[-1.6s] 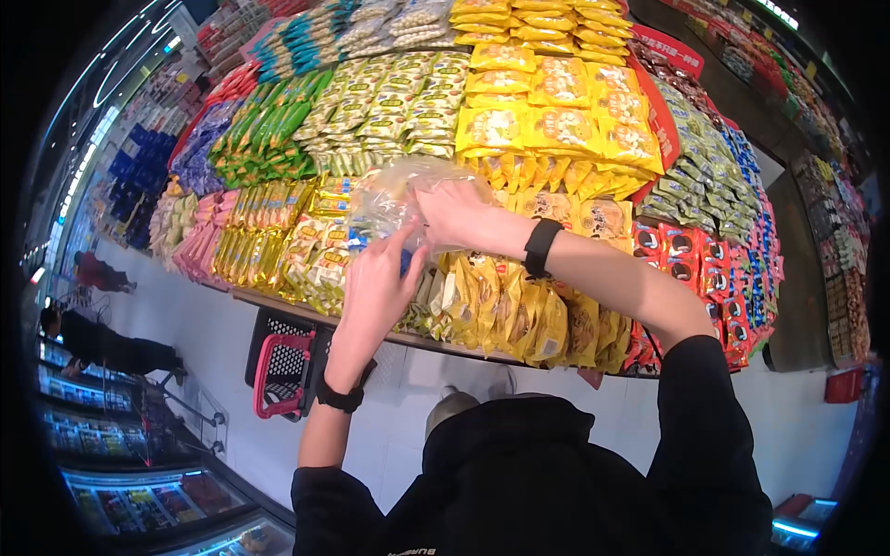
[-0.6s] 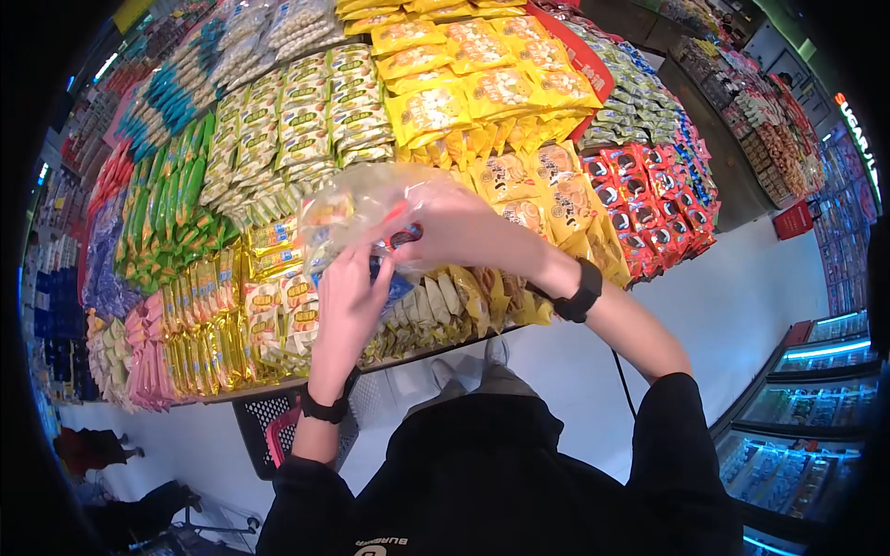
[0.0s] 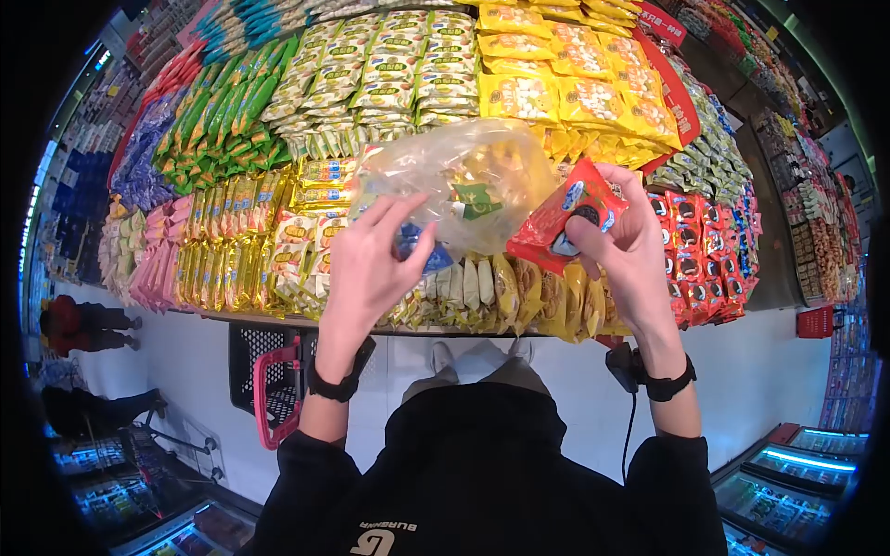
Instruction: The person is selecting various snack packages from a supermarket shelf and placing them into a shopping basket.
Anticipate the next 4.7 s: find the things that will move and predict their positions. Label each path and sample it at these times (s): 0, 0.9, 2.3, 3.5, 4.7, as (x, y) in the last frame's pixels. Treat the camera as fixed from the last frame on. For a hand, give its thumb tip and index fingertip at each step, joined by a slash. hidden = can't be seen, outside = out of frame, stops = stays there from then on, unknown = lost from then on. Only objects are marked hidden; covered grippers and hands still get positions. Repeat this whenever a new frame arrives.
red cookie packet: (573, 222) (716, 264) (727, 256) (725, 271) (686, 299)
left hand: (423, 227)/(424, 193) (715, 260)/(706, 250) (716, 253)/(709, 275) (721, 266)/(711, 258) (702, 318)/(682, 263)
right hand: (564, 226)/(580, 183) (729, 267)/(724, 259) (742, 261)/(733, 279) (720, 286)/(724, 260) (698, 281)/(686, 290)

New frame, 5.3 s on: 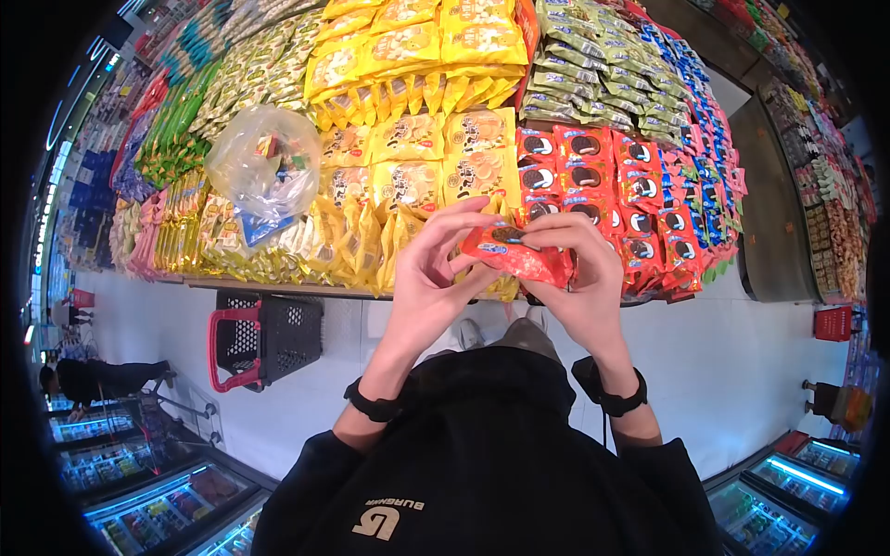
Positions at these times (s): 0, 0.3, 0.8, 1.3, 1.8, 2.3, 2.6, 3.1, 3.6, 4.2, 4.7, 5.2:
red cookie packet: (517, 252) (533, 238) (621, 212) (681, 215) (695, 228) (673, 234) (677, 214) (654, 214) stops
left hand: (498, 258)/(483, 202) (518, 235)/(501, 190) (615, 224)/(588, 163) (675, 224)/(659, 178) (676, 231)/(681, 216) (651, 223)/(645, 219) (645, 234)/(650, 222) (651, 264)/(656, 253) (647, 235)/(648, 221) (636, 216)/(640, 194) (636, 198)/(637, 182) (645, 213)/(648, 195)
right hand: (523, 270)/(528, 241) (549, 255)/(547, 239) (631, 236)/(627, 220) (671, 237)/(683, 196) (693, 243)/(697, 211) (677, 252)/(681, 215) (677, 234)/(679, 202) (660, 232)/(657, 210) (682, 220)/(681, 211) (666, 221)/(673, 211) (665, 203)/(673, 197) (678, 217)/(681, 205)

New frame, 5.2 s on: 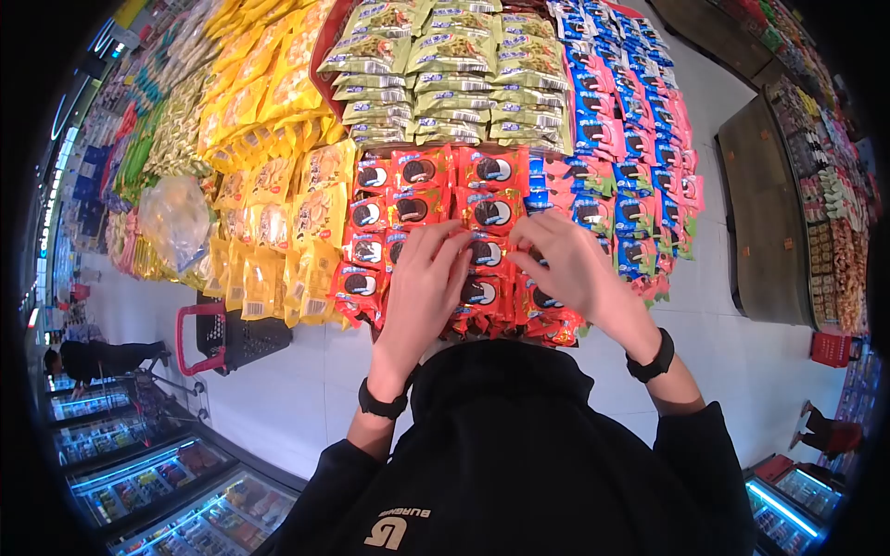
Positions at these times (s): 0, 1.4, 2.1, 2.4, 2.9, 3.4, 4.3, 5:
left hand: (463, 254)/(466, 232) (493, 260)/(481, 214) (496, 265)/(485, 217) (494, 263)/(484, 216) (466, 289)/(461, 239) (246, 372)/(238, 356) (162, 282)/(157, 272) (166, 240)/(164, 228)
right hand: (518, 257)/(524, 241) (512, 221)/(509, 190) (503, 208)/(483, 186) (543, 283)/(533, 261) (491, 311)/(485, 292) (252, 373)/(240, 366) (181, 214)/(187, 204) (199, 195)/(203, 193)

